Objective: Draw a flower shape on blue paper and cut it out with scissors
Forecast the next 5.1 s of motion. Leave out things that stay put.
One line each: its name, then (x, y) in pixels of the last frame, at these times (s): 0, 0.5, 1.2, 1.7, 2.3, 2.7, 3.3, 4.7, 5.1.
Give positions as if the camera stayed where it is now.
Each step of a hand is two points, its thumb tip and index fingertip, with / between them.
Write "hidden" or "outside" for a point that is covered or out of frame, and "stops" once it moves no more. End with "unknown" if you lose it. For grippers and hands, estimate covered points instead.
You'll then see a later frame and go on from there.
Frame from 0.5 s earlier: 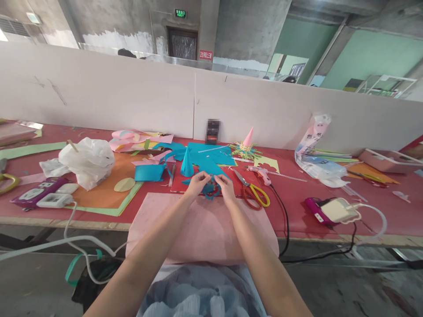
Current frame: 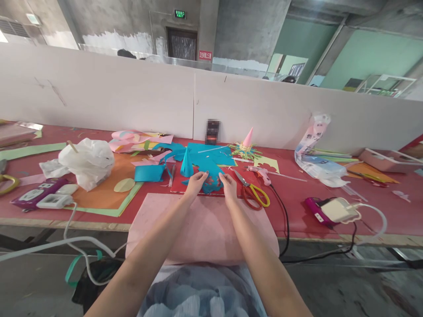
blue paper flower ring cutout: (211, 182) (213, 180) (216, 177) (210, 178) (211, 176) (213, 174) (214, 174) (213, 174) (218, 172)
left hand: (209, 171)/(209, 179) (205, 168)/(208, 175) (211, 174)/(210, 178) (205, 170)/(205, 173) (202, 167)/(208, 172) (211, 173)/(211, 175) (211, 174)/(210, 175) stops

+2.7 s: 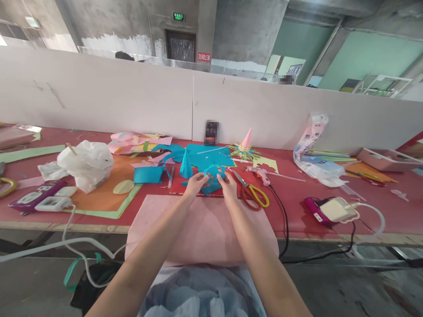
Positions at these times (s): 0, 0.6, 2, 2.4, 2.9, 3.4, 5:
blue paper flower ring cutout: (212, 175) (213, 175) (212, 175) (217, 173) (244, 175) (244, 174) (241, 173)
leftover blue paper sheet: (210, 176) (210, 176) (210, 176) (210, 176) (215, 175) (215, 175) (210, 156)
left hand: (210, 174)/(210, 176) (210, 175)/(209, 176) (213, 178)/(210, 173) (212, 178)/(210, 173) (216, 194)/(217, 182) (215, 192)/(218, 185) (204, 149)/(201, 147)
right hand: (219, 174)/(219, 171) (220, 174)/(221, 171) (218, 175)/(220, 171) (223, 173)/(226, 170) (247, 173)/(248, 172) (245, 173)/(247, 173) (241, 173)/(242, 173)

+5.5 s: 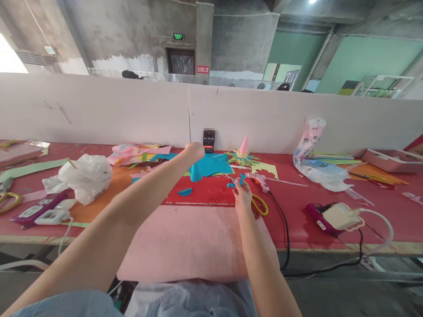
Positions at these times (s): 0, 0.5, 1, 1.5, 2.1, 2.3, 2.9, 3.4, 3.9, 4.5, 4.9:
blue paper cone: (196, 171) (204, 182) (204, 182) (204, 182) (204, 184) (203, 184) (204, 182) (204, 182) (204, 182) (196, 172) (196, 172)
blue paper flower ring cutout: (237, 181) (234, 181) (230, 182) (228, 183) (228, 183) (228, 183) (228, 183) (228, 183) (228, 183) (223, 191) (228, 193)
left hand: (199, 160)/(200, 158) (203, 150)/(204, 156) (205, 185)/(202, 172) (208, 190)/(204, 178) (206, 190)/(202, 171) (203, 185)/(202, 171) (205, 188)/(205, 180) (204, 190)/(205, 180) (204, 192)/(204, 179) (203, 180)/(200, 170) (201, 177)/(201, 172)
right hand: (236, 181)/(238, 180) (234, 181)/(236, 181) (231, 182)/(233, 181) (229, 182)/(231, 181) (229, 182)/(231, 181) (229, 182)/(231, 181) (228, 182)/(231, 181) (228, 183)/(231, 181) (228, 182)/(230, 180) (226, 183)/(228, 180) (207, 180)/(204, 186)

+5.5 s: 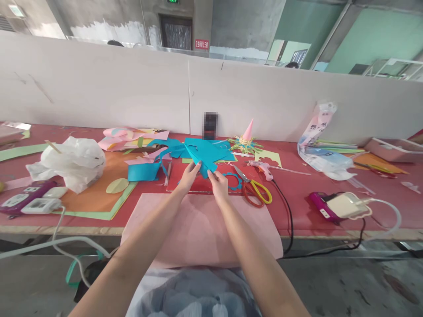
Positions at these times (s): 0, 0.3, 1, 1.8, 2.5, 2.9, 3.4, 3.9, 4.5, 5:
left hand: (201, 162)/(203, 160) (203, 165)/(205, 163) (200, 162)/(200, 159) (205, 166)/(203, 164) (208, 169)/(205, 166) (209, 170)/(207, 166) (209, 170)/(206, 166) (210, 171)/(204, 165) (201, 163)/(209, 162) (209, 169)/(210, 167)
right hand: (209, 172)/(210, 180) (209, 173)/(209, 180) (210, 172)/(207, 174) (209, 173)/(207, 178) (209, 174)/(207, 177) (210, 174)/(207, 176) (211, 173)/(206, 171) (211, 173)/(207, 172) (213, 171)/(209, 168) (212, 172)/(207, 168)

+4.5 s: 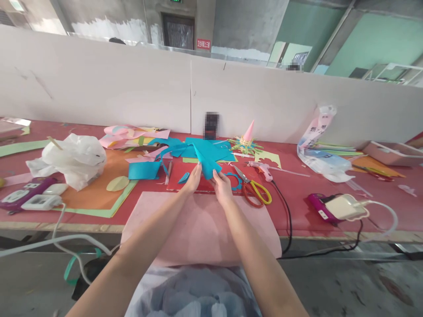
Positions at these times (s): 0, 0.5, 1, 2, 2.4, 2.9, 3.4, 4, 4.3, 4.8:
blue paper cone: (205, 163) (203, 163) (203, 163) (199, 161) (207, 165) (209, 170) (210, 171) (210, 172) (207, 170) (205, 169)
left hand: (202, 162)/(209, 162) (209, 169)/(210, 167) (209, 169)/(209, 167) (208, 167)/(206, 164) (213, 176)/(210, 166) (208, 177)/(207, 169) (208, 177)/(207, 169) (214, 176)/(215, 165) (210, 171)/(211, 167) (210, 171)/(208, 171)

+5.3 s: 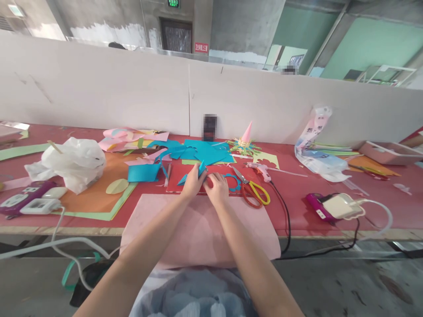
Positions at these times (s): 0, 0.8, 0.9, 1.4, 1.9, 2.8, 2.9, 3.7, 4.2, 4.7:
left hand: (206, 171)/(205, 170) (202, 167)/(202, 167) (202, 167)/(202, 167) (206, 170)/(204, 169) (209, 176)/(207, 169) (209, 176)/(209, 170) (208, 176)/(209, 169) (210, 176)/(210, 172) (205, 173)/(203, 164) (210, 179)/(205, 164)
right hand: (207, 180)/(206, 179) (208, 179)/(207, 179) (210, 177)/(209, 175) (208, 177)/(206, 178) (214, 175)/(213, 175) (213, 178)/(211, 177) (213, 178)/(210, 177) (213, 177)/(211, 179) (225, 173)/(222, 173) (226, 173)/(224, 166)

